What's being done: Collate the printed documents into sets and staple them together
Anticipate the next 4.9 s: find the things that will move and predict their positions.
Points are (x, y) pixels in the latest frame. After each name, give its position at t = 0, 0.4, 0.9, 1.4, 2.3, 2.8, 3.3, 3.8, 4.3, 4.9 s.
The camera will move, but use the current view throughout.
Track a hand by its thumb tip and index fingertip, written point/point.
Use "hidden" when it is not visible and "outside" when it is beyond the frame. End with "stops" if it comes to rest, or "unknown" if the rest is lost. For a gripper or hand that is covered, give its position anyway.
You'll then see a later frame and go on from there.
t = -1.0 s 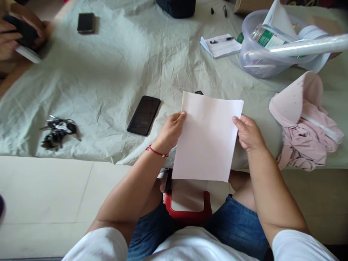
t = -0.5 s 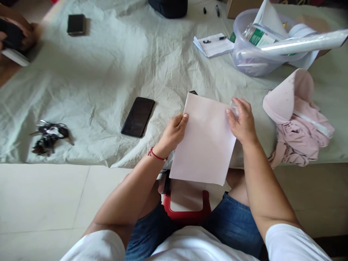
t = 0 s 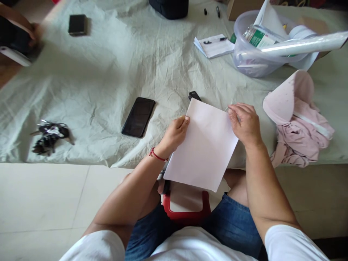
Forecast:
stack of white paper sheets: (202, 146) (204, 151) (205, 153) (204, 155) (205, 158) (200, 149) (204, 132) (205, 121) (205, 110) (218, 77)
left hand: (189, 116)/(183, 128) (194, 119)/(189, 132) (196, 122)/(191, 132) (198, 124)/(193, 132) (198, 124)/(192, 133) (189, 117)/(183, 127) unknown
right hand: (227, 111)/(222, 113) (216, 114)/(212, 109) (209, 113)/(205, 109) (208, 113)/(203, 111) (205, 114)/(199, 108) (214, 114)/(214, 119) (220, 118)/(216, 121) (218, 116)/(218, 116) (217, 114)/(217, 114) (223, 116)/(226, 103)

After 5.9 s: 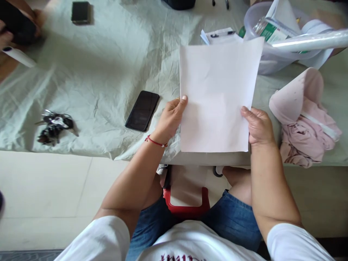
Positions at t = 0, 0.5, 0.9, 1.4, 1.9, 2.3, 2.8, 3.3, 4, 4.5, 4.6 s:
stack of white paper sheets: (217, 98) (216, 122) (226, 140) (233, 153) (236, 151) (238, 152) (238, 159) (231, 161) (229, 154) stops
black stapler: (205, 96) (205, 96) (205, 96) (205, 96) (205, 96) (205, 96) (205, 98) (209, 107) stops
right hand: (239, 106)/(239, 115) (237, 118)/(237, 125) (245, 114)/(248, 118) (242, 124)/(245, 125) (243, 123)/(247, 122) (246, 125)/(248, 124) (242, 129)/(246, 130) (233, 130)/(237, 132) (235, 124)/(238, 126) (238, 125)/(240, 126) (239, 125)/(241, 126)

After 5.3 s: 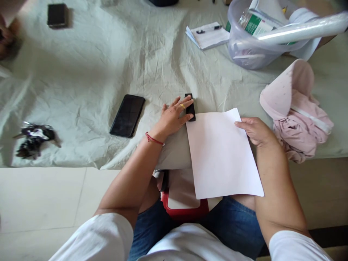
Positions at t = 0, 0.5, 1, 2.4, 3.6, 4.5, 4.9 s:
stack of white paper sheets: (223, 154) (224, 157) (209, 136) (199, 117) (205, 117) stops
left hand: (190, 115)/(194, 101) (191, 111)/(192, 100) (181, 97)/(178, 111) (173, 110)/(173, 116) (172, 110)/(173, 113) (176, 118)/(174, 116) (174, 118)/(171, 114)
right hand: (230, 125)/(232, 125) (228, 129)/(232, 131) (232, 113)/(231, 115) (219, 110)/(223, 109) (232, 107)/(236, 105) (235, 110)/(240, 105) (236, 110)/(241, 105)

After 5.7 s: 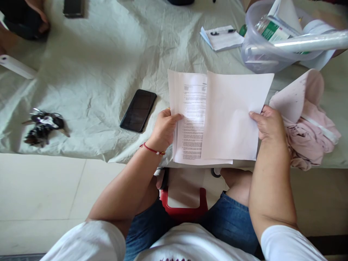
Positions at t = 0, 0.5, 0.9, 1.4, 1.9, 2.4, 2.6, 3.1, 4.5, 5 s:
right hand: (245, 112)/(252, 109) (247, 112)/(252, 109) (249, 111)/(253, 108) (250, 110)/(252, 108) (250, 110)/(252, 108) (250, 109)/(252, 107) (251, 109)/(253, 106) (255, 107)/(258, 102) (252, 108)/(255, 103) (246, 110)/(250, 106)

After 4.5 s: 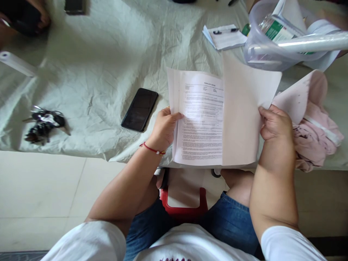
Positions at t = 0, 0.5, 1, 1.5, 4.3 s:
stack of white paper sheets: (220, 116) (216, 116) (211, 118) (210, 118) (214, 120)
left hand: (186, 116)/(182, 111) (185, 116)/(182, 111) (189, 115)/(184, 110) (183, 106)/(181, 109) outside
right hand: (255, 108)/(258, 103) (249, 110)/(253, 106) (235, 112)/(243, 108) (231, 115)/(239, 106) (229, 114)/(236, 105)

